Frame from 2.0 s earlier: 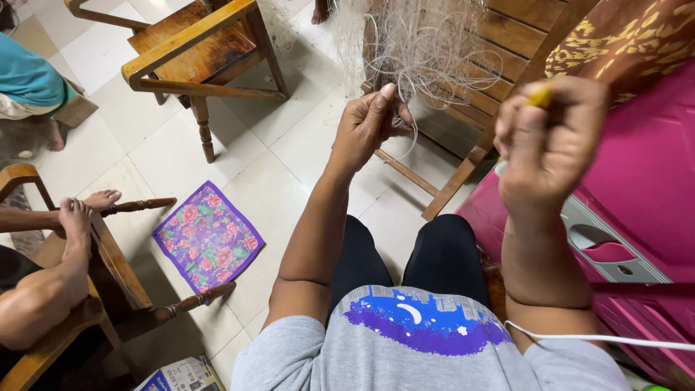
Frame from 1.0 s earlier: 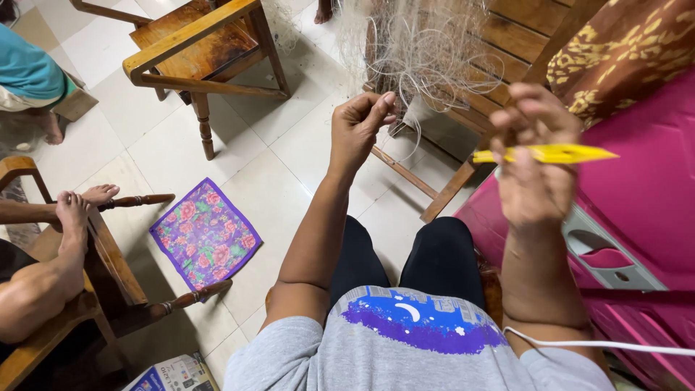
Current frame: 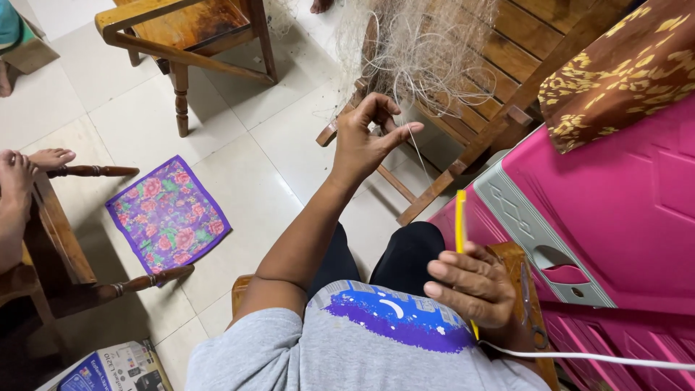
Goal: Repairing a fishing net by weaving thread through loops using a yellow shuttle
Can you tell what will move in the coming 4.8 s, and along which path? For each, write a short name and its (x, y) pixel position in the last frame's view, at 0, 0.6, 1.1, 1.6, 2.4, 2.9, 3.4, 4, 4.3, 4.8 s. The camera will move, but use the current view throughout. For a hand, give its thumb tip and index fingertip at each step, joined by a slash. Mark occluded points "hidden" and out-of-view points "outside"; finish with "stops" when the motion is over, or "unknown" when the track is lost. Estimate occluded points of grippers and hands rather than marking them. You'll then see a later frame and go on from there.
yellow netting shuttle: (465, 264) (426, 129) (397, 129) (402, 132) (526, 168) (601, 177) (671, 106) (669, 71) (669, 65) (614, 44)
translucent fishing net with white cord: (418, 49) (411, 49) (401, 51) (395, 54) (393, 53) (395, 55) (382, 45) (417, 35) stops
left hand: (419, 128)/(395, 117) (340, 107)/(387, 125) (319, 122)/(392, 137) (303, 113)/(395, 142) (389, 133)/(385, 134) (386, 133)/(384, 137) (394, 133)/(398, 135) (498, 170)/(513, 162) (524, 182)/(539, 166) (525, 185)/(539, 167)
right hand: (448, 297)/(433, 290) (428, 135)/(426, 119) (396, 133)/(394, 124) (393, 133)/(400, 123) (548, 182)/(571, 181) (644, 185)/(681, 176) outside/(694, 181) (597, 56)/(580, 67) (605, 56)/(597, 107) (570, 63)/(567, 93)

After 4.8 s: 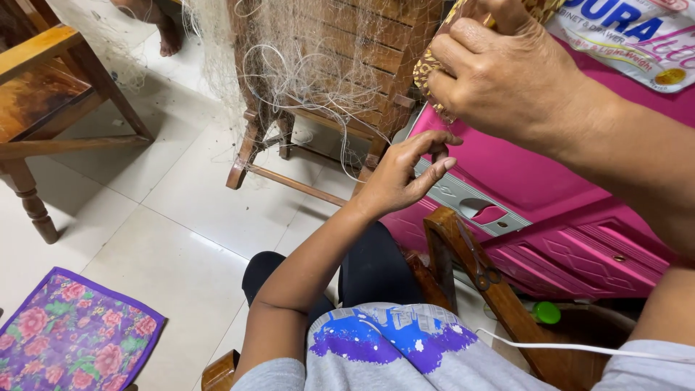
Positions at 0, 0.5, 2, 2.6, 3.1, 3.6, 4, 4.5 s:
yellow netting shuttle: (478, 30) (434, 67) (347, 267) (534, 126) (451, 115) (433, 125) (399, 150) (453, 164)
left hand: (454, 163)/(458, 143) (428, 158)/(435, 151) (410, 150)/(414, 152) (390, 131)/(387, 141) (384, 135)/(389, 139) (390, 136)/(394, 138) (403, 142)/(406, 144) (397, 140)/(399, 139)
right hand: (451, 54)/(458, 78) (423, 77)/(425, 89) (335, 295)/(329, 292) (547, 138)/(568, 133) (424, 115)/(417, 110) (412, 129)/(411, 122) (402, 139)/(403, 137) (434, 168)/(438, 136)

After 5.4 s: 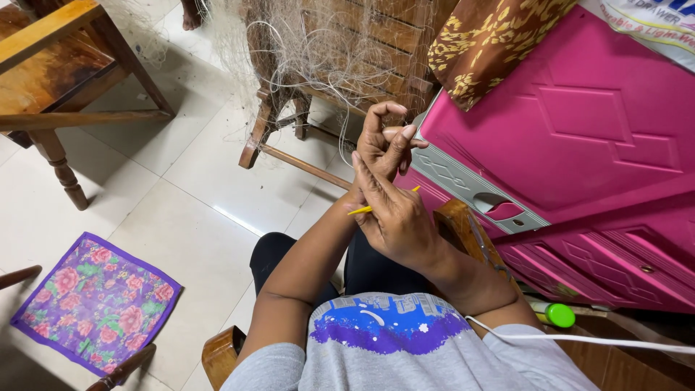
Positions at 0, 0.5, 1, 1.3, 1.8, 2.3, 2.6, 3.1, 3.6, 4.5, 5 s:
yellow netting shuttle: (384, 202) (392, 215) (397, 225) (407, 226) (416, 227) (408, 221) (431, 221) (461, 211) (437, 205) (455, 97) (414, 105)
translucent fishing net with white cord: (320, 50) (320, 51) (321, 47) (325, 43) (328, 37) (328, 39) (325, 42) stops
left hand: (410, 129)/(400, 110) (410, 131)/(399, 113) (406, 126)/(408, 122) (418, 126)/(416, 121) (436, 134)/(433, 127) (419, 136)/(418, 96) (408, 141)/(413, 102) (404, 136)/(403, 102) (411, 127)/(414, 121) (392, 115)/(409, 114) (392, 128)/(411, 112)
right hand: (345, 204)/(345, 153) (349, 220)/(354, 175) (358, 230)/(359, 190) (368, 233)/(367, 192) (380, 230)/(378, 193) (371, 223)/(366, 187) (397, 221)/(385, 195) (439, 201)/(432, 181) (398, 219)/(385, 185) (424, 98)/(441, 50) (391, 129)/(386, 120)

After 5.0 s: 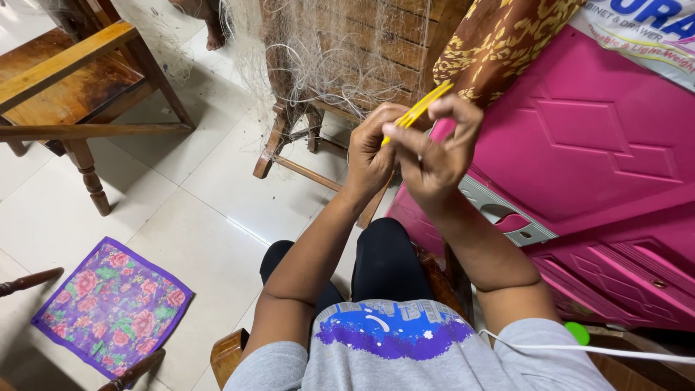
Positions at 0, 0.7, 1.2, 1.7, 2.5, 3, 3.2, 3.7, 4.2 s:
yellow netting shuttle: (417, 111) (459, 154) (431, 211) (459, 199) (416, 177) (401, 179) (395, 180) (384, 181) (379, 179)
translucent fishing net with white cord: (335, 60) (336, 60) (334, 61) (332, 57) (319, 68) (308, 72) (307, 70) (292, 71) (282, 71)
left hand: (396, 132)/(416, 120) (389, 116)/(413, 120) (393, 116)/(413, 122) (363, 113)/(377, 103) (386, 161)/(384, 129) (360, 144)/(362, 134) (340, 147)/(342, 139) (307, 137)/(312, 137) (290, 136)/(293, 140)
right hand: (395, 134)/(391, 124) (445, 155)/(440, 137) (403, 196)/(391, 187) (438, 183)/(424, 179) (406, 162)/(402, 172) (391, 153)/(383, 158) (380, 157)/(374, 161) (370, 157)/(363, 160) (365, 157)/(358, 160)

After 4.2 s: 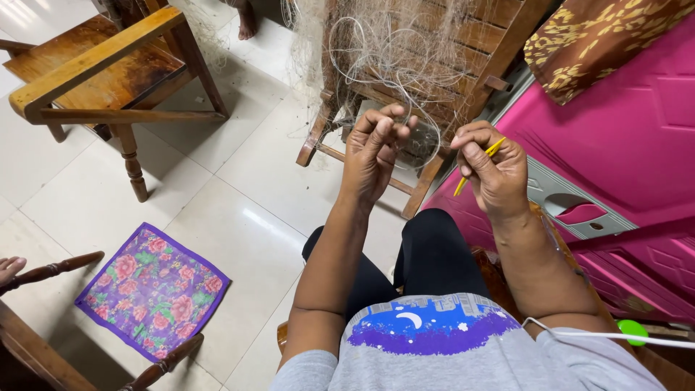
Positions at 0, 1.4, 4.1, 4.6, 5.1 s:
yellow netting shuttle: (479, 164) (349, 72) hidden hidden (334, 3)
translucent fishing net with white cord: (389, 50) (350, 82) (371, 50) (374, 47) (377, 49)
left hand: (387, 118)/(390, 122) (337, 120)/(340, 122) (355, 120)/(357, 111) (355, 108)/(354, 105) (352, 104)/(353, 102)
right hand: (466, 141)/(455, 144) (358, 78)/(353, 90) unknown

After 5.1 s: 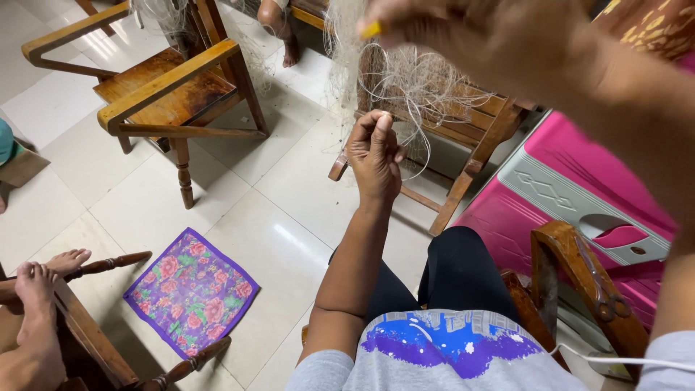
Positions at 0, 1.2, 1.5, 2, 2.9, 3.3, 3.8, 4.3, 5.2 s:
yellow netting shuttle: (375, 29) (460, 108) (457, 107) (438, 118) (520, 200) (533, 199) (533, 192) (535, 173) (498, 116)
translucent fishing net with white cord: (410, 71) (412, 56) (412, 55) (420, 57) (449, 60) (458, 61) (453, 60) (449, 60) (452, 53)
left hand: (386, 120)/(387, 117) (405, 126)/(407, 122) (408, 125)/(411, 121) (427, 126)/(427, 123) (448, 130)/(447, 132) (455, 138)/(450, 119) (440, 132)/(439, 131) (426, 126)/(428, 129) (448, 127)/(447, 129)
right hand: (402, 34)/(376, 38) (426, 108)/(426, 112) (429, 108)/(433, 111) (428, 117)/(425, 115) (478, 192)/(467, 183) (492, 187)/(483, 176) (497, 179)/(484, 171) (500, 159)/(488, 158) (459, 107)/(460, 110)

